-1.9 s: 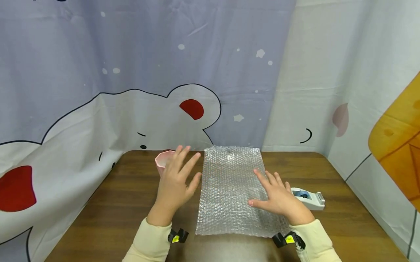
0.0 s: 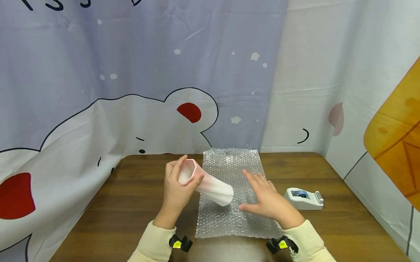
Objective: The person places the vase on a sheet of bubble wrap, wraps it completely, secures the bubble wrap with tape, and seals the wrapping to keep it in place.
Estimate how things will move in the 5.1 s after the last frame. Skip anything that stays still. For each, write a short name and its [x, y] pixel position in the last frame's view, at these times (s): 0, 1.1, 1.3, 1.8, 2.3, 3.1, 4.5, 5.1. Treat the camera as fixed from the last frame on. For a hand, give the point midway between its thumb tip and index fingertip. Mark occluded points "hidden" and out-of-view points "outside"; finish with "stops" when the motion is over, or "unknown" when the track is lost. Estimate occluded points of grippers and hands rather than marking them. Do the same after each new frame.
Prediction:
pink and white vase: [207, 183] [221, 190] [222, 190] [229, 195] [233, 200] [234, 203] [240, 211] [241, 210]
left hand: [195, 166] [208, 174] [210, 173] [222, 188] [227, 201] [229, 202] [233, 207] [232, 202]
right hand: [241, 187] [233, 197] [234, 197] [242, 197] [243, 200] [244, 202] [242, 206] [241, 197]

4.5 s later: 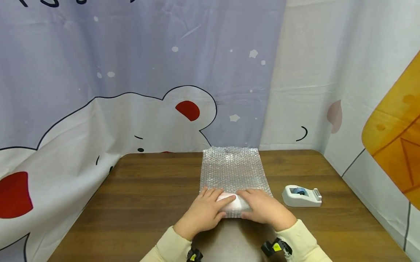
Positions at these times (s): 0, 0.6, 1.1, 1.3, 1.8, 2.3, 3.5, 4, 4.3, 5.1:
pink and white vase: [231, 204] [232, 203] [231, 208] [232, 209] [226, 207] [225, 209] [227, 214] [226, 213] [226, 213] [231, 212]
bubble wrap sheet: [234, 186] [234, 184] [233, 187] [232, 188] [221, 189] [222, 191] [225, 198] [223, 199] [224, 199] [230, 201]
left hand: [229, 203] [228, 198] [230, 209] [230, 208] [219, 209] [219, 204] [217, 214] [215, 210] [213, 210] [220, 209]
right hand: [238, 202] [237, 193] [234, 198] [235, 197] [229, 207] [232, 209] [243, 209] [249, 207] [249, 208] [246, 205]

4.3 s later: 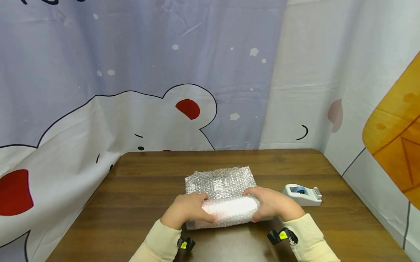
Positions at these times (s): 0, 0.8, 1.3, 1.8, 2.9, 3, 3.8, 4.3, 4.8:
pink and white vase: [226, 212] [230, 210] [225, 211] [227, 206] [229, 198] [230, 198] [230, 197] [229, 198] [228, 199]
left hand: [213, 209] [220, 208] [214, 213] [220, 204] [220, 195] [221, 195] [217, 197] stops
right hand: [248, 207] [246, 204] [234, 208] [238, 205] [242, 198] [243, 197] [242, 193] [241, 195] [241, 198]

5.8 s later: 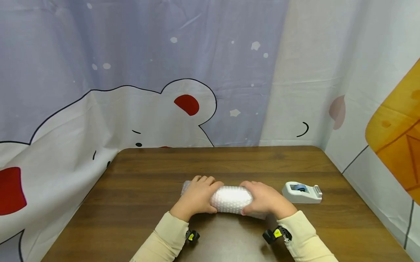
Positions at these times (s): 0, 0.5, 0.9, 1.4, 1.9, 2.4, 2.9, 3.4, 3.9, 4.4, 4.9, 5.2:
pink and white vase: [228, 199] [229, 199] [226, 200] [230, 195] [232, 192] stops
bubble wrap sheet: [226, 199] [228, 200] [226, 200] [230, 196] [232, 192] stops
left hand: [220, 196] [220, 195] [218, 197] [221, 187] [220, 183] stops
right hand: [240, 198] [240, 195] [238, 198] [243, 195] [254, 183] [312, 186] [312, 186] [312, 185] [322, 182] [321, 184] [320, 187] [326, 179]

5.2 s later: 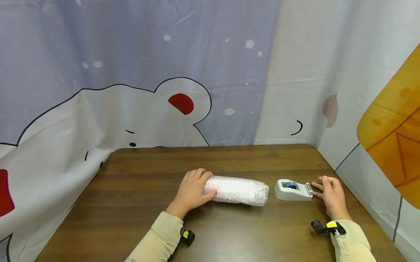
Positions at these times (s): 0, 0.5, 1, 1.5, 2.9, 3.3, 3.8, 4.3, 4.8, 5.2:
piece of clear tape: [320, 180] [319, 180] [292, 182] [280, 185] [232, 192] [231, 191] hidden hidden hidden hidden
left hand: [214, 182] [215, 181] [216, 181] [216, 181] [224, 180] [227, 177] stops
right hand: [319, 178] [321, 179] [295, 183] [282, 187] [237, 197] [236, 197] [236, 203] [230, 210] [232, 183] [236, 186]

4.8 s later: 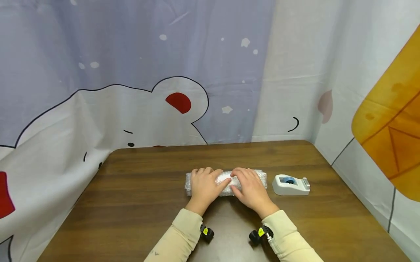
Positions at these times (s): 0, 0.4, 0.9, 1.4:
pink and white vase: [227, 182] [227, 181] [227, 181] [227, 169]
bubble wrap sheet: [227, 183] [227, 182] [227, 181] [227, 169]
right hand: [231, 180] [235, 183] [241, 177] [240, 171]

